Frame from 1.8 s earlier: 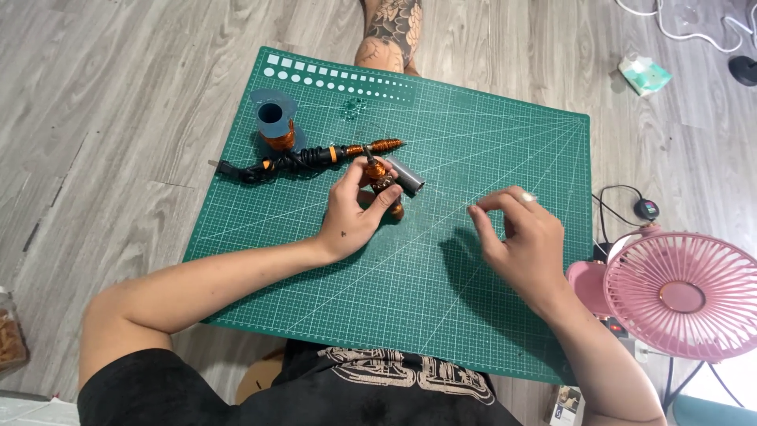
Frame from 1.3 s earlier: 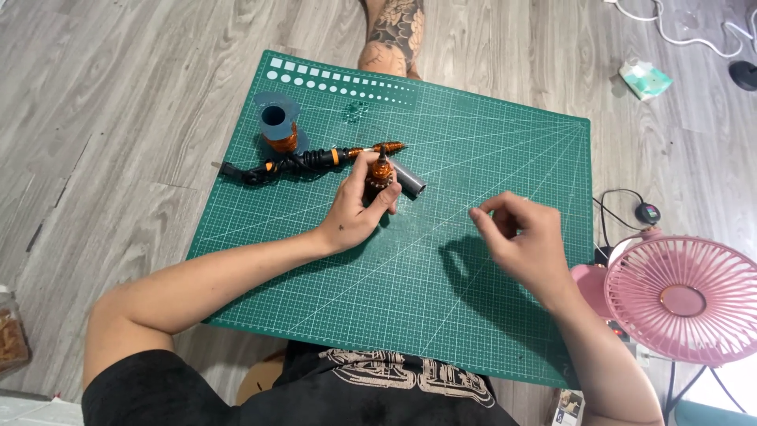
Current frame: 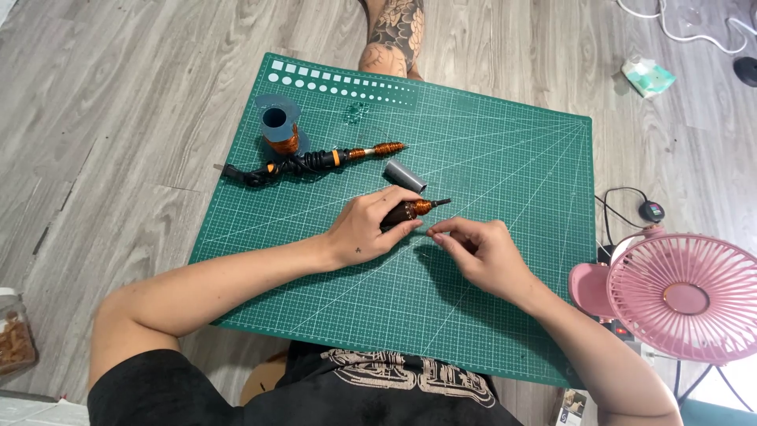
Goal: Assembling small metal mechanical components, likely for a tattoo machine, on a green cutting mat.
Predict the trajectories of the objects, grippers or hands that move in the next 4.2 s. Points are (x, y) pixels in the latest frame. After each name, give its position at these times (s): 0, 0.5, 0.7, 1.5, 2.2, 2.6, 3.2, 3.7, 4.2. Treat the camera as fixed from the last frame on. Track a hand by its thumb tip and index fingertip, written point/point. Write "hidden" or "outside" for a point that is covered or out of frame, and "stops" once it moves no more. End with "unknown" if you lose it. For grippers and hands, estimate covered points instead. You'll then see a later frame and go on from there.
motor armature with copper windings: (400, 213) (397, 237) (397, 241) (398, 229) (403, 249) (408, 252) (398, 225) (397, 236) (395, 231)
left hand: (418, 222)/(419, 203) (422, 240)/(422, 224) (419, 245)/(424, 225) (420, 234)/(429, 213) (420, 256)/(427, 236) (420, 262)/(437, 248) (420, 229)/(429, 208) (421, 240)/(419, 223) (419, 229)/(417, 218)
right hand: (440, 237)/(430, 235) (451, 223)/(442, 222) (447, 224)/(443, 229) (438, 234)/(448, 239) (442, 231)/(438, 231) (444, 227)/(439, 225) (438, 232)/(433, 229) (432, 240)/(427, 236) (448, 225)/(445, 215)

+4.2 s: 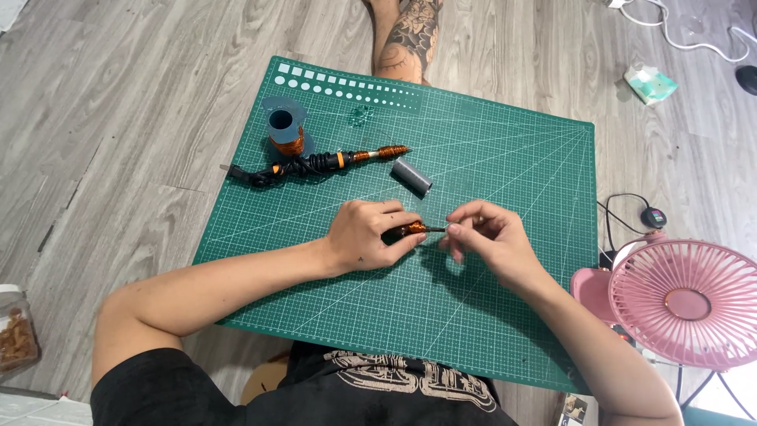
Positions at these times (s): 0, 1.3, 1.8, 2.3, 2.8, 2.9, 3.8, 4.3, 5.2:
motor armature with copper windings: (396, 234) (401, 268) (387, 220) (391, 220) (398, 230) (405, 244) (412, 275) (411, 277) (416, 292)
left hand: (421, 233)/(419, 222) (423, 285)/(434, 267) (417, 225)/(423, 209) (413, 224)/(425, 209) (420, 243)/(432, 226) (424, 254)/(432, 244) (423, 308)/(425, 311) (426, 309)/(424, 312) (416, 318)/(414, 333)
right hand: (449, 229)/(446, 219) (431, 242)/(428, 239) (432, 239)/(423, 234) (436, 243)/(425, 238) (438, 247)/(430, 245) (432, 250)/(429, 248) (430, 238)/(427, 205) (438, 240)/(432, 223) (442, 233)/(441, 231)

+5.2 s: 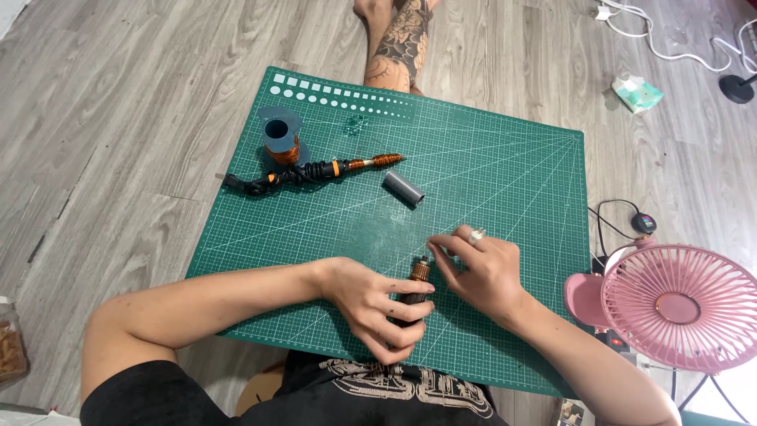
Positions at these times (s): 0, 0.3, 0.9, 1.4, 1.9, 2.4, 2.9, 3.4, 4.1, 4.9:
motor armature with copper windings: (413, 299) (411, 290) (412, 277) (415, 275) (416, 277) (417, 300) (414, 276) (407, 243) (416, 280) (415, 283)
left hand: (413, 326)/(411, 341) (417, 322)/(418, 335) (424, 312)/(424, 313) (424, 314)/(425, 308) (423, 317)/(424, 309) (414, 325)/(406, 345) (426, 304)/(419, 312) (421, 274)/(411, 278) (414, 325)/(404, 320) (409, 326)/(401, 321)
right hand: (438, 241)/(437, 239) (450, 239)/(453, 233) (440, 240)/(432, 215) (452, 243)/(422, 234) (464, 231)/(441, 228) (454, 241)/(439, 232) (499, 219)/(489, 222) (477, 235)/(461, 221) (434, 241)/(430, 239) (466, 229)/(453, 220)

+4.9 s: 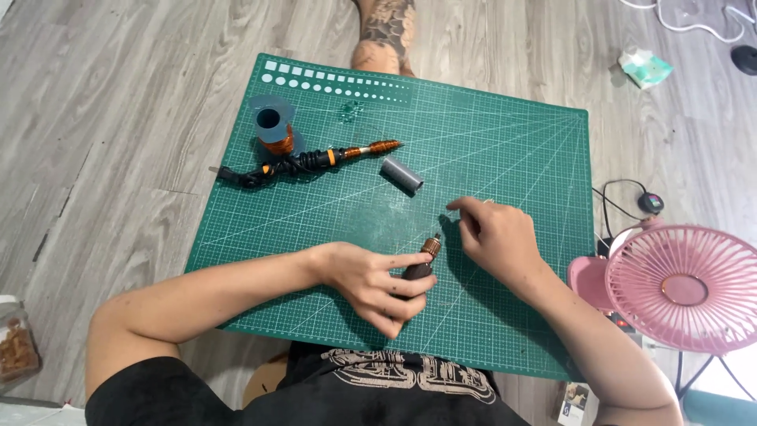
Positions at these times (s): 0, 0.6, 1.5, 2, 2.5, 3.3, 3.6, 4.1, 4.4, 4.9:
motor armature with copper windings: (418, 272) (413, 258) (412, 250) (414, 262) (403, 248) (397, 198) (397, 215) (403, 227) (406, 238) (407, 240)
left hand: (412, 315)/(403, 310) (421, 290)/(413, 289) (421, 293)/(411, 287) (410, 308)/(404, 300) (411, 260)/(406, 258) (412, 212)/(416, 176) (416, 225)/(426, 195) (413, 231)/(433, 206) (416, 242)/(431, 223) (415, 243)/(436, 232)
right hand: (469, 216)/(456, 207) (503, 194)/(486, 185) (428, 229)/(431, 226) (435, 229)/(432, 227) (456, 222)/(465, 228) (466, 208)/(454, 174) (455, 215)/(439, 201) (437, 244)/(430, 240) (449, 226)/(436, 224) (442, 223)/(441, 221)

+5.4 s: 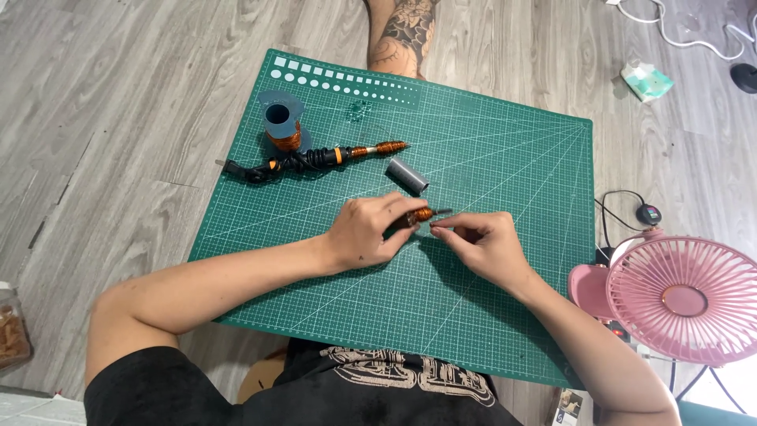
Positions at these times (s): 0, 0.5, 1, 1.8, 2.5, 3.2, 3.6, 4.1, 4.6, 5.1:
motor armature with copper windings: (401, 221) (407, 238) (406, 231) (401, 215) (399, 211) (408, 220) (410, 231) (411, 232) (405, 231) (406, 223)
left hand: (416, 223)/(429, 203) (415, 238)/(428, 226) (417, 232)/(439, 217) (418, 226)/(430, 200) (417, 220)/(423, 198) (422, 224)/(435, 207) (422, 234)/(426, 228) (421, 234)/(439, 228) (421, 234)/(435, 219) (417, 226)/(432, 207)
right hand: (439, 232)/(435, 228) (451, 219)/(446, 220) (450, 222)/(447, 220) (448, 236)/(434, 220) (455, 234)/(434, 218) (451, 246)/(429, 234) (463, 228)/(434, 219) (467, 223)/(436, 216) (465, 215)/(441, 212) (449, 235)/(434, 230)

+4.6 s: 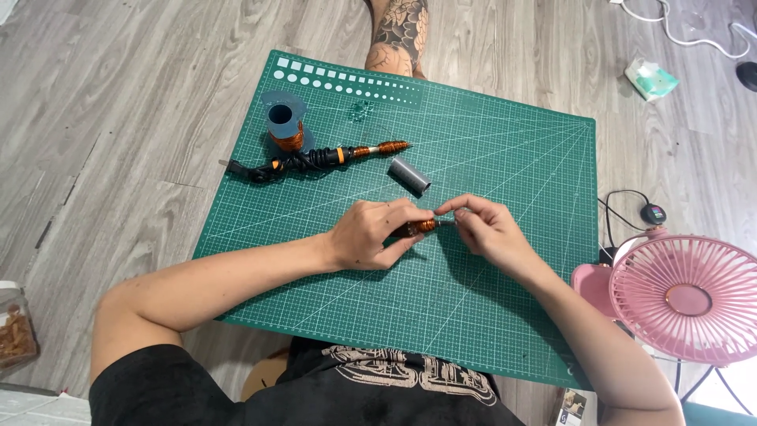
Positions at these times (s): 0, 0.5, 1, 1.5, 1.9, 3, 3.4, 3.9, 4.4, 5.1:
motor armature with copper windings: (402, 230) (403, 222) (409, 240) (399, 227) (406, 242) (408, 244) (400, 218) (406, 239) (410, 244) (406, 233)
left hand: (418, 233)/(432, 218) (414, 225)/(429, 206) (418, 242)/(438, 234) (413, 229)/(427, 211) (415, 246)/(433, 236) (416, 245)/(433, 235) (415, 222)/(426, 203) (416, 240)/(428, 230) (418, 247)/(439, 238) (415, 231)/(432, 221)
right hand: (462, 213)/(439, 210) (446, 234)/(431, 229) (442, 222)/(444, 219) (437, 232)/(432, 232) (441, 223)/(441, 221) (443, 223)/(445, 224) (438, 229)/(432, 227) (443, 229)/(437, 229) (448, 221)/(445, 213) (451, 221)/(444, 214)

